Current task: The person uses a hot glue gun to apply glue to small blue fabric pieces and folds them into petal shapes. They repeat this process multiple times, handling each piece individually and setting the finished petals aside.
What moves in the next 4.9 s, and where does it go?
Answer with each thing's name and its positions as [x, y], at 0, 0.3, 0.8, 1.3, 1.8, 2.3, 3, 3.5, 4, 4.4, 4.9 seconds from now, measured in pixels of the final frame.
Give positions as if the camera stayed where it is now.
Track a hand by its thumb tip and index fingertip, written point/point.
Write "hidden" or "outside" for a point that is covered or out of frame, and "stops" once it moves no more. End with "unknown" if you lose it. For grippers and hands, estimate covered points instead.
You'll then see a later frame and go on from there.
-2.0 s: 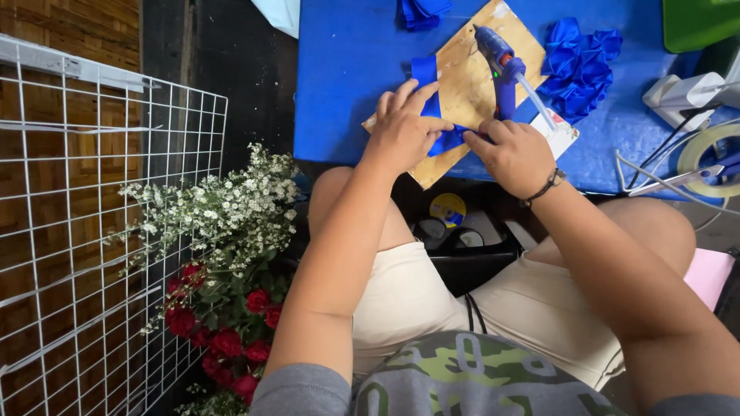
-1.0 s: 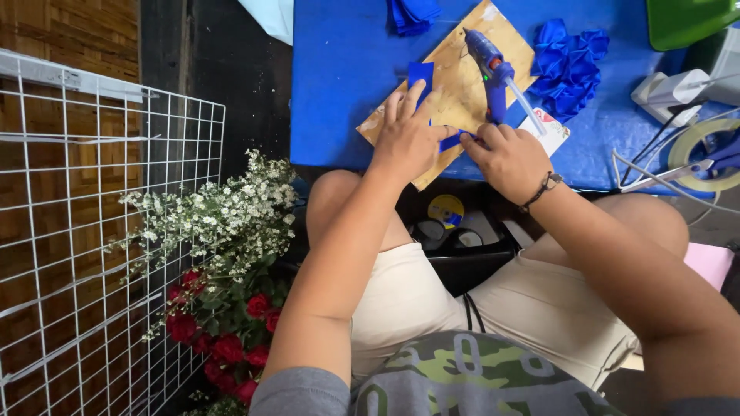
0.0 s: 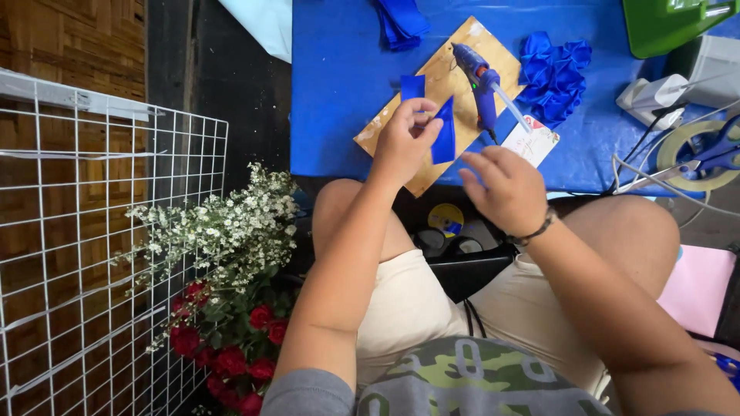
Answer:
left hand: [441, 122]/[434, 108] [441, 134]/[424, 102] [448, 136]/[432, 102] [450, 137]/[437, 102] [456, 141]/[437, 97] [451, 140]/[431, 95] [451, 145]/[433, 99] [451, 147]/[438, 97] [447, 143]/[430, 95] [451, 143]/[425, 94] [455, 157]/[448, 113]
right hand: [467, 169]/[463, 153] [466, 160]/[461, 156] [472, 142]/[474, 132] [472, 140]/[472, 142] [468, 140]/[467, 148] [468, 143]/[466, 152] [465, 150]/[467, 142] [465, 148]/[467, 140] [461, 151]/[464, 142] [466, 146]/[465, 147] [468, 131]/[466, 124]

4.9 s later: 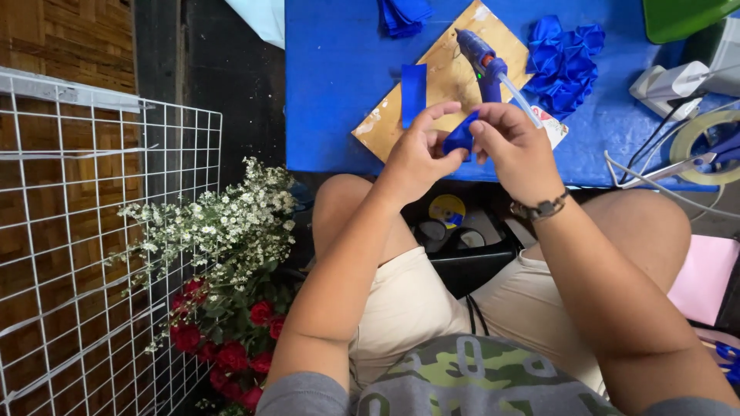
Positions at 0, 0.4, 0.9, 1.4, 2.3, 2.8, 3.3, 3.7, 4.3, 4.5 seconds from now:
blue fabric ribbon piece: [460, 135] [457, 144] [450, 141] [452, 141] [457, 142] [465, 140] [461, 142] [457, 146] [452, 151] [453, 154]
left hand: [462, 153]/[455, 105] [459, 159]/[455, 115] [453, 154]/[449, 110] [452, 154]/[448, 111] [457, 151]/[449, 111] [465, 156]/[451, 110] [463, 159]/[452, 113] [457, 161]/[444, 121] [454, 167]/[440, 126] [454, 168]/[441, 126]
right hand: [477, 125]/[474, 117] [479, 131]/[475, 124] [478, 140]/[463, 134] [489, 138]/[474, 131] [475, 141]/[470, 141] [477, 140]/[476, 145] [475, 143]/[471, 147] [482, 135]/[468, 139] [462, 146]/[462, 150] [462, 150]/[459, 153]

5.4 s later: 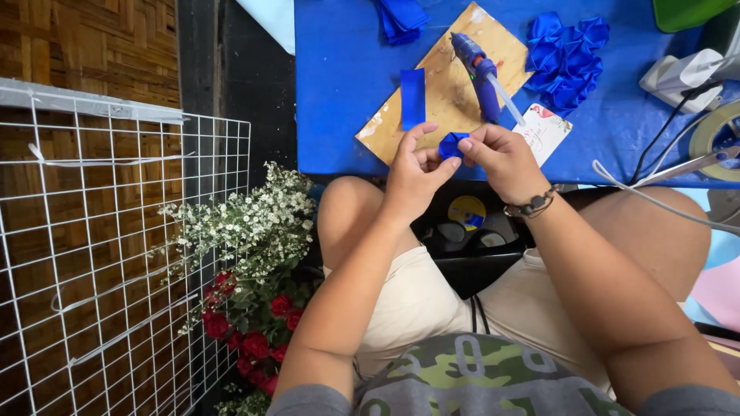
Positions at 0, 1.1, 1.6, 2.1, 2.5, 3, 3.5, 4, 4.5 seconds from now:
blue fabric ribbon piece: [453, 146] [564, 101] [519, 122] [472, 145] [431, 164] [470, 168] hidden hidden hidden
blue fabric ribbon piece: [413, 98] [411, 101] [447, 127] [446, 128] [446, 128] [446, 128] [446, 128] [441, 123] [427, 116]
blue hot glue gun: [480, 65] [480, 65] [480, 65] [480, 65] [480, 65] [480, 65] [480, 65] [474, 65] [470, 109]
left hand: [457, 162]/[437, 126] [410, 138]/[411, 118] [453, 155]/[448, 141] [488, 187]/[483, 177] [430, 136]/[437, 156] [434, 139]/[439, 128] [433, 141]/[428, 119] [446, 147]/[431, 108] [434, 140]/[422, 104]
right hand: [461, 142]/[464, 150] [559, 103]/[569, 94] [520, 118]/[522, 96] [484, 187]/[477, 184] [541, 131]/[537, 135] [479, 167]/[477, 151] [527, 128]/[535, 124] [471, 87]/[487, 95] [449, 132]/[476, 125]

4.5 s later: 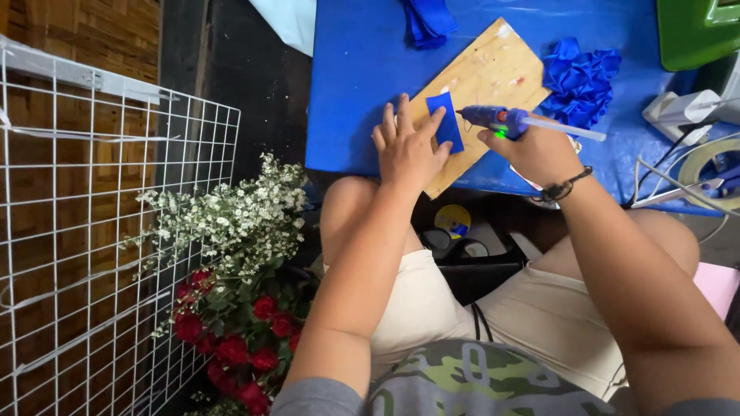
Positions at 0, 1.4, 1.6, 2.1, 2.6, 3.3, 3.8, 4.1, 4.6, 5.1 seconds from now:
blue fabric ribbon piece: [446, 122] [447, 123] [446, 123] [447, 122] [447, 123] [447, 137] [455, 151] [456, 144] [447, 148] [448, 147]
blue hot glue gun: [502, 120] [500, 120] [500, 124] [502, 135] [538, 105] [518, 78] [512, 82] stops
left hand: [449, 147]/[441, 110] [448, 148]/[441, 110] [448, 148]/[442, 110] [448, 147]/[442, 110] [450, 145]/[440, 100] [450, 107]/[448, 102] [458, 143]/[465, 127] [449, 139]/[455, 132] [437, 142]/[448, 140] [436, 141]/[445, 136]
right hand: [474, 140]/[499, 136] [480, 144]/[507, 143] [479, 146]/[506, 147] [477, 156]/[503, 152] [517, 128]/[534, 161] [519, 129]/[528, 90] [473, 146]/[470, 136] [474, 144]/[472, 135] [470, 153]/[472, 153] [471, 152]/[464, 149]

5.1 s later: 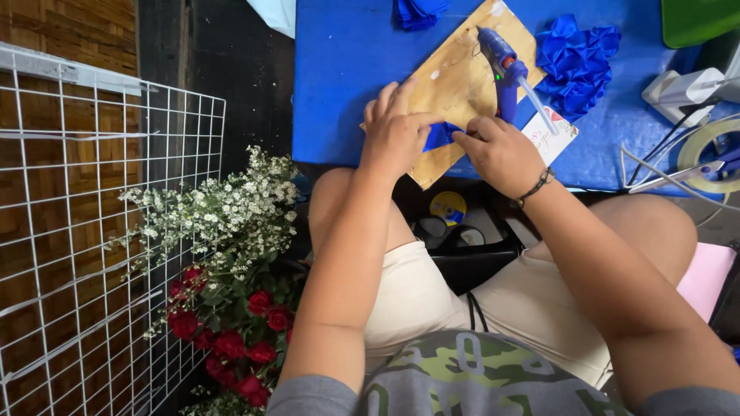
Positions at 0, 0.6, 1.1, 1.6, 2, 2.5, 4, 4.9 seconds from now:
blue fabric ribbon piece: [441, 135] [445, 134] [448, 134] [455, 133] [441, 115] [455, 114] [458, 110] [460, 111]
left hand: [428, 130]/[437, 124] [432, 141]/[453, 132] [431, 139]/[451, 133] [450, 133]/[452, 121] [439, 103]/[428, 87] [454, 120]/[436, 82] [460, 127]/[435, 78] [460, 129]/[445, 90]
right hand: [465, 140]/[458, 136] [476, 145]/[462, 139] [476, 146]/[470, 141] [494, 153]/[485, 128] [472, 159]/[473, 136] [471, 141]/[476, 136] [475, 130]/[474, 132] [474, 138]/[469, 135]

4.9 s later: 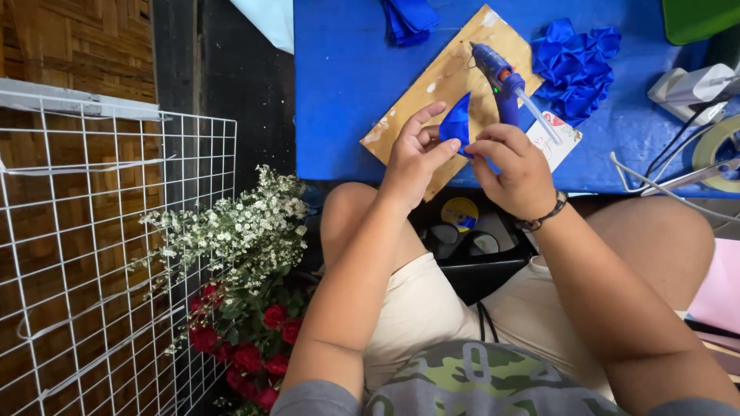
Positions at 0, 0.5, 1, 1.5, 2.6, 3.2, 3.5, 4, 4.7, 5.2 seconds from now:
blue fabric ribbon piece: [457, 124] [462, 122] [472, 129] [461, 126] [452, 141] [449, 143] [452, 145] [465, 143] stops
left hand: [458, 142]/[441, 104] [458, 139]/[443, 103] [465, 148]/[450, 108] [454, 142]/[440, 108] [457, 152]/[446, 117] [455, 154]/[443, 122] [458, 156]/[446, 126] stops
right hand: [474, 150]/[468, 147] [475, 138]/[477, 140] [478, 142]/[479, 143] [490, 137]/[483, 124] [480, 140]/[468, 143] [472, 144]/[465, 136] [468, 145]/[464, 151] [477, 141]/[471, 147] [474, 139]/[471, 151] [472, 145]/[470, 156]

